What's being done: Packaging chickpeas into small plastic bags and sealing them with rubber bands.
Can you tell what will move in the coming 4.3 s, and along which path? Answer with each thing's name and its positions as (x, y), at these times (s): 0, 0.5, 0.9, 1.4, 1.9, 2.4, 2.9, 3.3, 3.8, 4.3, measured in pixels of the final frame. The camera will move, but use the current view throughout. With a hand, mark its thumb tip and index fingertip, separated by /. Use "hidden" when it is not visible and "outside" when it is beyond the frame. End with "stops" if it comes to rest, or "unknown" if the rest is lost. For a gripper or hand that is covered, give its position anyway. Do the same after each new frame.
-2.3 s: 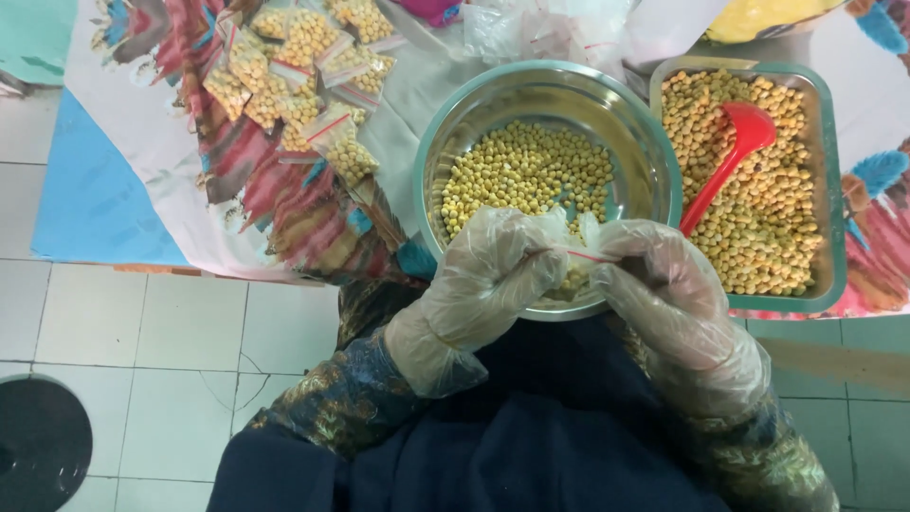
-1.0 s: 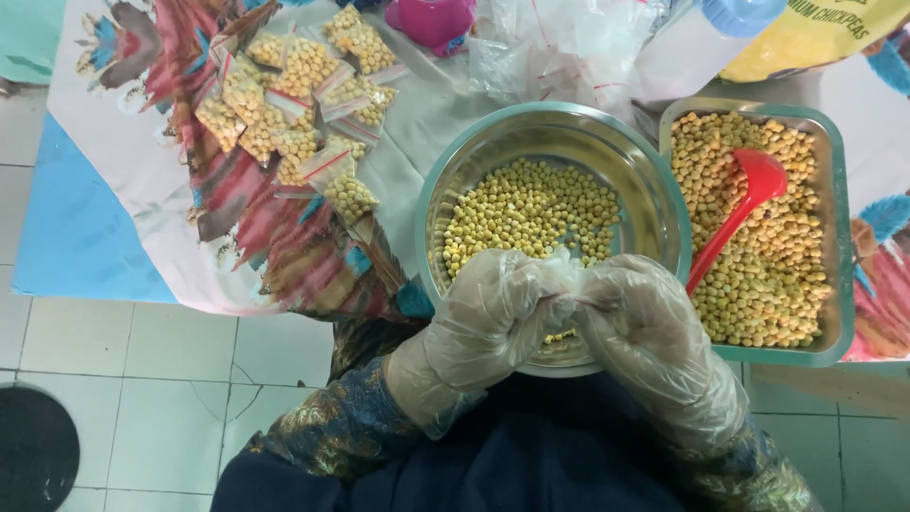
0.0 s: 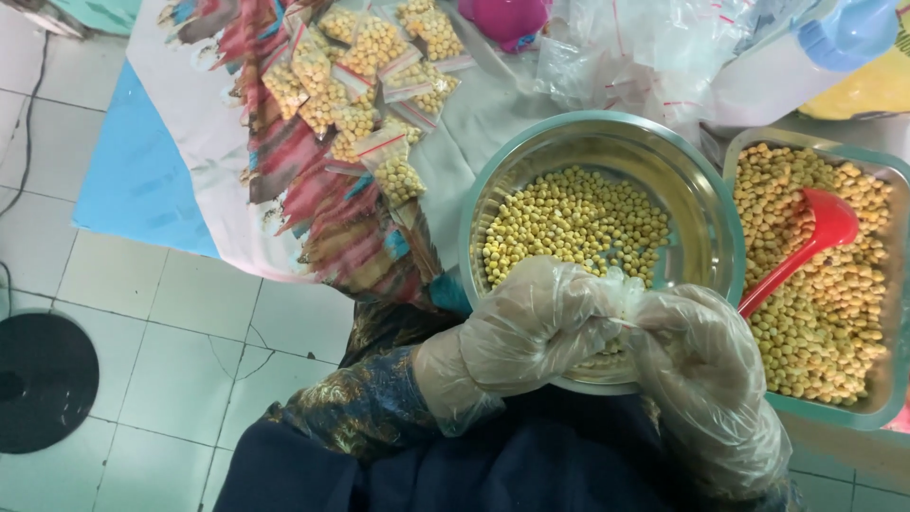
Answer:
small zip bag of chickpeas: (614, 338) (614, 347) (605, 325) (601, 310) (616, 358) (627, 354) (618, 374) (619, 383) stops
left hand: (618, 320)/(618, 323) (614, 321)/(627, 306) (597, 309)/(594, 305) (590, 287)/(585, 282) (617, 324)/(646, 306) (610, 330)/(650, 319) (624, 396)/(636, 335) (631, 363)/(638, 371) (643, 381)/(638, 386) (632, 366)/(589, 387)
right hand: (629, 330)/(638, 314) (617, 337)/(619, 319) (611, 323)/(614, 314) (626, 312)/(638, 298) (614, 342)/(609, 322) (642, 340)/(650, 319) (623, 365)/(621, 350) (626, 374)/(640, 357) (630, 377)/(642, 357) (633, 375)/(644, 376)

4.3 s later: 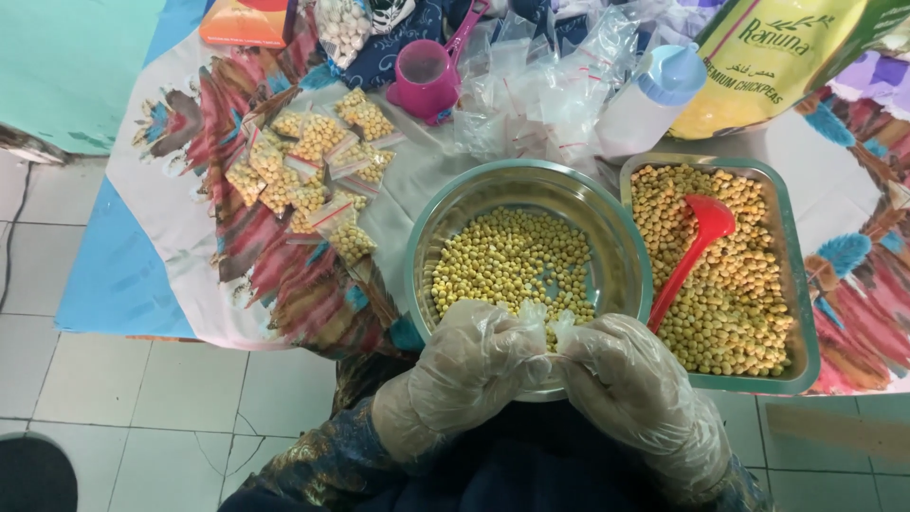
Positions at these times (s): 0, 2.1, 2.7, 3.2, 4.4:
small zip bag of chickpeas: (549, 370) (539, 370) (536, 371) (493, 357) (367, 197)
left hand: (548, 346)/(517, 371) (519, 354)/(527, 338) (516, 349)/(507, 349) (481, 345)/(480, 318) (378, 255)/(365, 224)

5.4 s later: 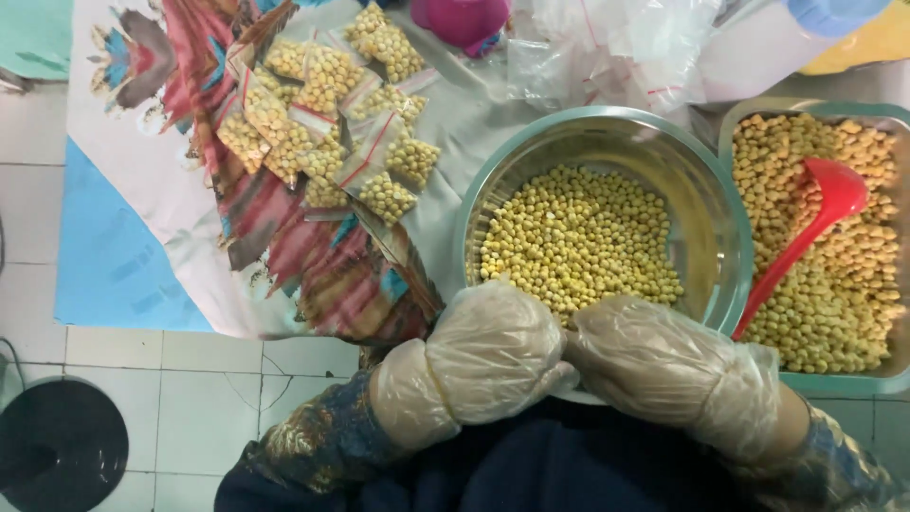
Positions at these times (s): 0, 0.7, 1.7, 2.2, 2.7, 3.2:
left hand: (576, 367)/(537, 351) (565, 311)/(579, 179) (554, 229)/(569, 158) (574, 232)/(589, 177) (582, 238)/(594, 192) (584, 289)/(563, 264)
right hand: (563, 379)/(574, 360) (574, 296)/(566, 174) (546, 251)/(553, 233) (539, 286)/(537, 257) (667, 326)/(658, 303) (628, 274)/(594, 236)

